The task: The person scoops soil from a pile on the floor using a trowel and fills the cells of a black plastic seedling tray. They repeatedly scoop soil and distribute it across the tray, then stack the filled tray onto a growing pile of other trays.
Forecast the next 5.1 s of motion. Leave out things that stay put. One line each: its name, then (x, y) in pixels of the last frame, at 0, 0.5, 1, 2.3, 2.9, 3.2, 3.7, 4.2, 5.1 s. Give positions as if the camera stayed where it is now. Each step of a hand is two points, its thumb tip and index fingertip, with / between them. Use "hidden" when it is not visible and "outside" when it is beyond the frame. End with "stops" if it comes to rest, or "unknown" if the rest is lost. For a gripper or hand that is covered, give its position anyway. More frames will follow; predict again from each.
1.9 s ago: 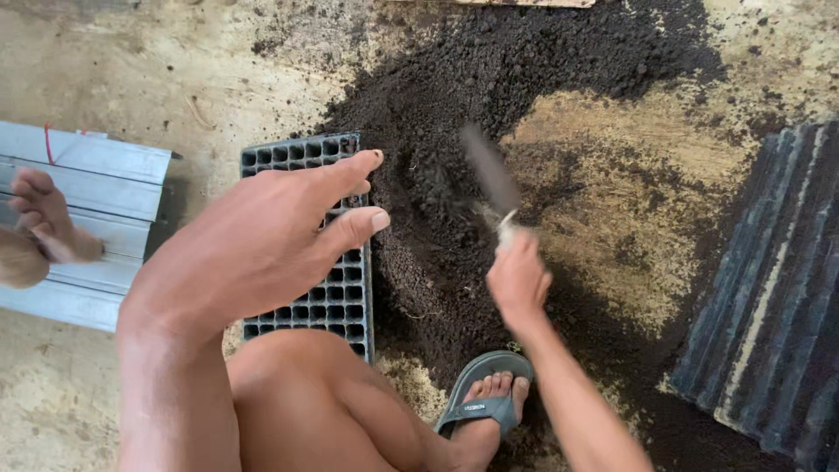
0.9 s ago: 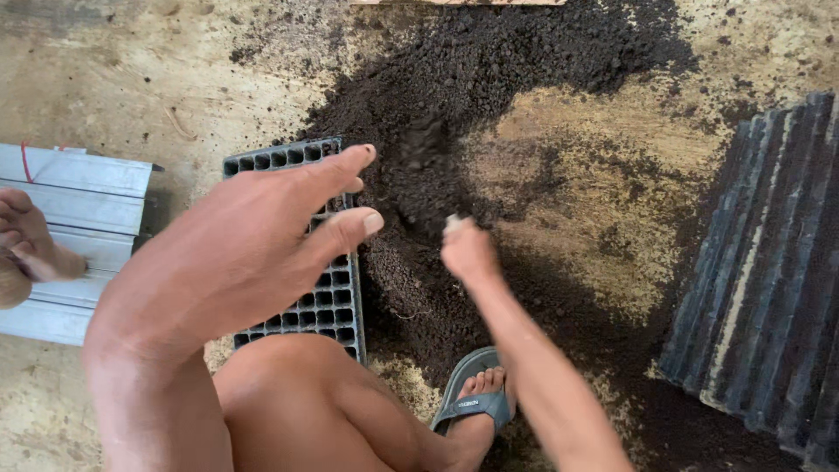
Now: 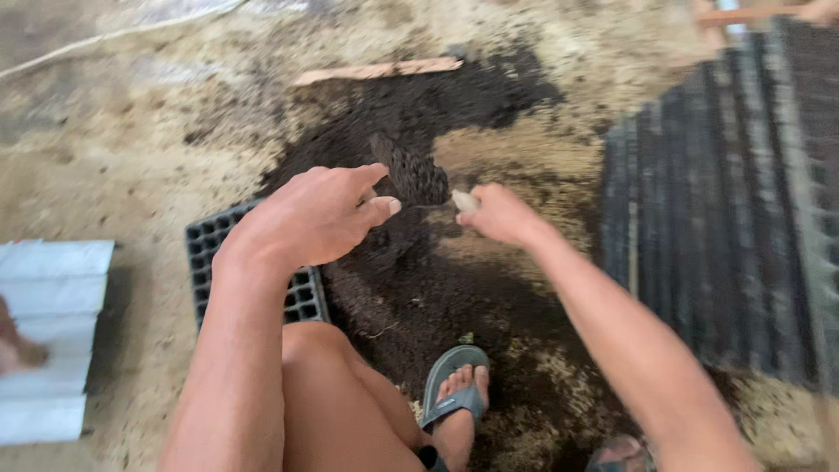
metal trowel with wooden handle: (425, 184) (704, 169) outside outside outside outside outside outside outside
left hand: (391, 207)/(384, 165) (520, 216)/(502, 201) (598, 245)/(585, 222) (591, 236)/(584, 217) (582, 240)/(572, 223) (596, 245)/(583, 225) (621, 253)/(609, 236) (616, 250)/(601, 231) (624, 251)/(620, 225)
right hand: (458, 221)/(469, 218) (757, 236)/(772, 259) outside outside outside outside outside outside outside

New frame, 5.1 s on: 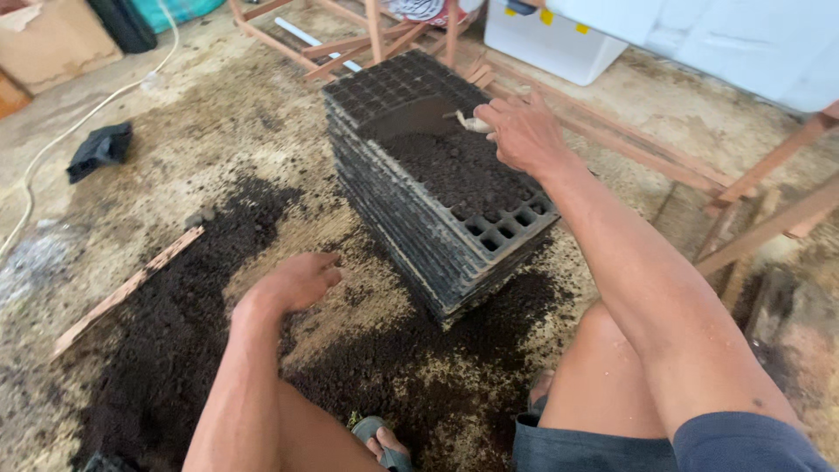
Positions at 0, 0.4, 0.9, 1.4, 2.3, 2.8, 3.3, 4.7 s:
metal trowel with wooden handle: (430, 117) (482, 135) (516, 150) (545, 162) (541, 160) (499, 129) (543, 165) (561, 171)
left hand: (338, 272)/(336, 254) (341, 267)/(336, 258) (344, 272)/(342, 262) (344, 270)/(343, 262) (352, 271)/(346, 263) (346, 276)/(341, 267) (352, 270)/(349, 260) (355, 274)/(346, 265)
right hand: (492, 136)/(482, 119) (541, 157)/(537, 143) (579, 176)/(579, 160) (614, 195)/(616, 176) (615, 209)/(606, 186) (558, 163)/(554, 147) (614, 198)/(615, 179) (603, 234)/(611, 215)

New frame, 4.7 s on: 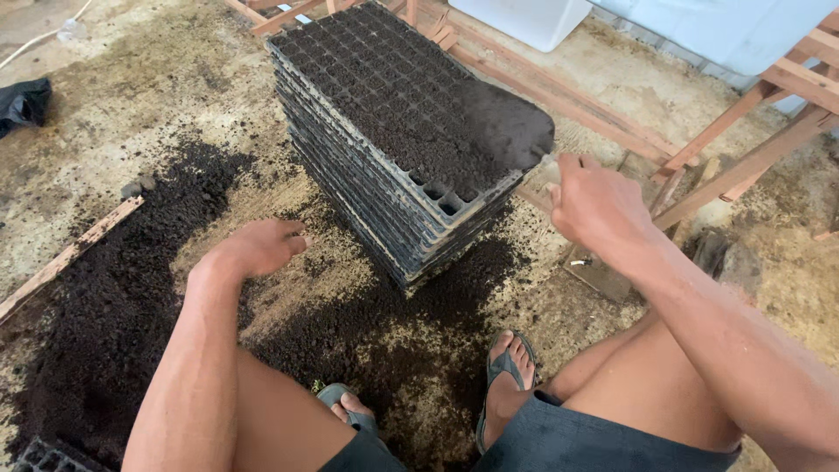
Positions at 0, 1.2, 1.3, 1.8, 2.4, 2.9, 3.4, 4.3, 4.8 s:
metal trowel with wooden handle: (516, 134) (494, 163) (495, 158) (481, 170) (540, 159) (469, 160) (495, 135) (442, 207) (433, 210)
right hand: (554, 196)/(563, 178) (540, 226)/(544, 208) (540, 217)/(547, 194) (533, 241)/(533, 207) (588, 224)/(589, 209) (510, 226)/(505, 211) (569, 166)/(564, 146) (498, 181)/(502, 174) (489, 181)/(486, 175)

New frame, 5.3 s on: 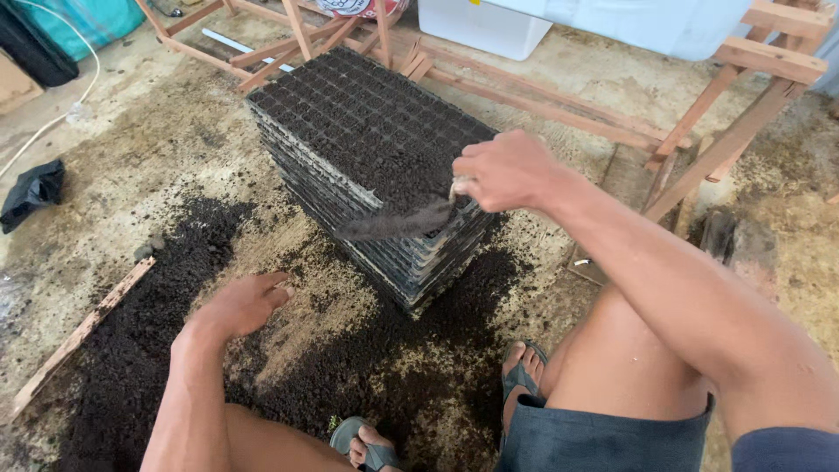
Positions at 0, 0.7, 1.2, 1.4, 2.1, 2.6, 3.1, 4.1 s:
metal trowel with wooden handle: (413, 219) (468, 130) (446, 158) (407, 151) (404, 122) (433, 100) (382, 167) (401, 164)
right hand: (462, 181)/(462, 183) (502, 176)/(511, 182) (463, 198)/(472, 214) (417, 200)/(429, 209) (416, 145)/(426, 149) (439, 143)/(464, 136) (426, 201)/(422, 186) (423, 227)/(427, 218)

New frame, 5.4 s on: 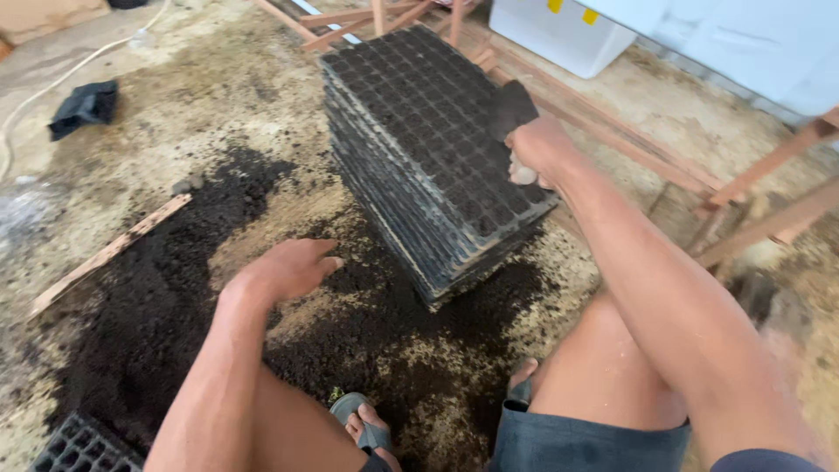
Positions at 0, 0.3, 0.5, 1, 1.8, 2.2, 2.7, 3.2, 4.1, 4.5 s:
metal trowel with wooden handle: (514, 115) (411, 126) (469, 63) (403, 81) (351, 67) (410, 64) (401, 79) (302, 167) (295, 240) (233, 290)
left hand: (334, 258)/(333, 245) (339, 263)/(335, 248) (336, 264)/(332, 250) (330, 259)/(330, 246) (325, 262)/(326, 245) (307, 264)/(303, 249) (276, 274)/(272, 251) (247, 280)/(246, 268) (219, 280)/(218, 267) (154, 327)/(140, 309)
right hand: (507, 146)/(513, 154) (439, 151)/(437, 152) (472, 116)/(474, 119) (425, 110)/(425, 101) (384, 84)/(384, 79) (433, 80)/(434, 85) (429, 103)/(435, 66) (339, 203)/(343, 176) (306, 263)/(320, 256) (251, 312)/(264, 307)

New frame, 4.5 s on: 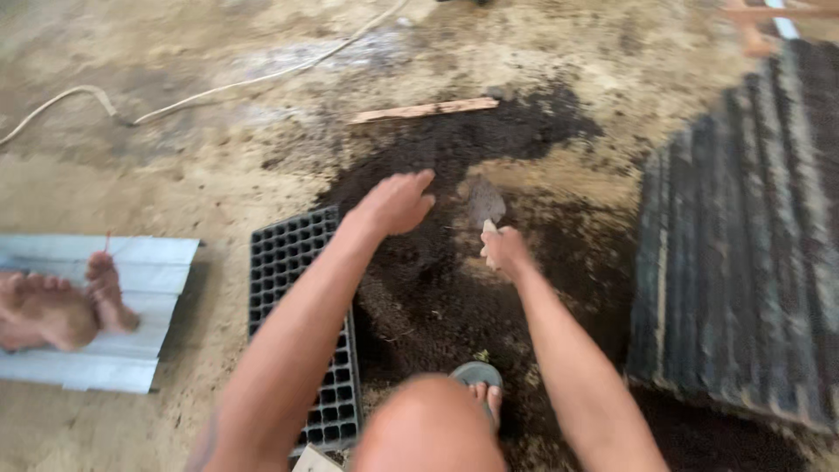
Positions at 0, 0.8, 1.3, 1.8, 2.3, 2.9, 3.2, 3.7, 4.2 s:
metal trowel with wooden handle: (486, 210) (421, 223) stops
black plastic seedling tray: (307, 334) (302, 331) (301, 330) (291, 314) (287, 315) (283, 306) (278, 295) (287, 256) (370, 230)
left hand: (433, 201)/(431, 179) (266, 278)/(251, 276) (259, 289)/(252, 293) (242, 269)/(235, 274) (232, 274)/(224, 278) (228, 259)/(222, 262) (230, 243)/(223, 239) (230, 186)/(221, 184) (362, 128)/(336, 113)
right hand: (481, 236)/(489, 239) (355, 251)/(352, 247) (332, 270)/(347, 255) (342, 264)/(354, 251) (342, 275)/(355, 259) (344, 267)/(354, 247) (347, 257)/(355, 247) (355, 253)/(361, 240) (405, 259)/(405, 252)

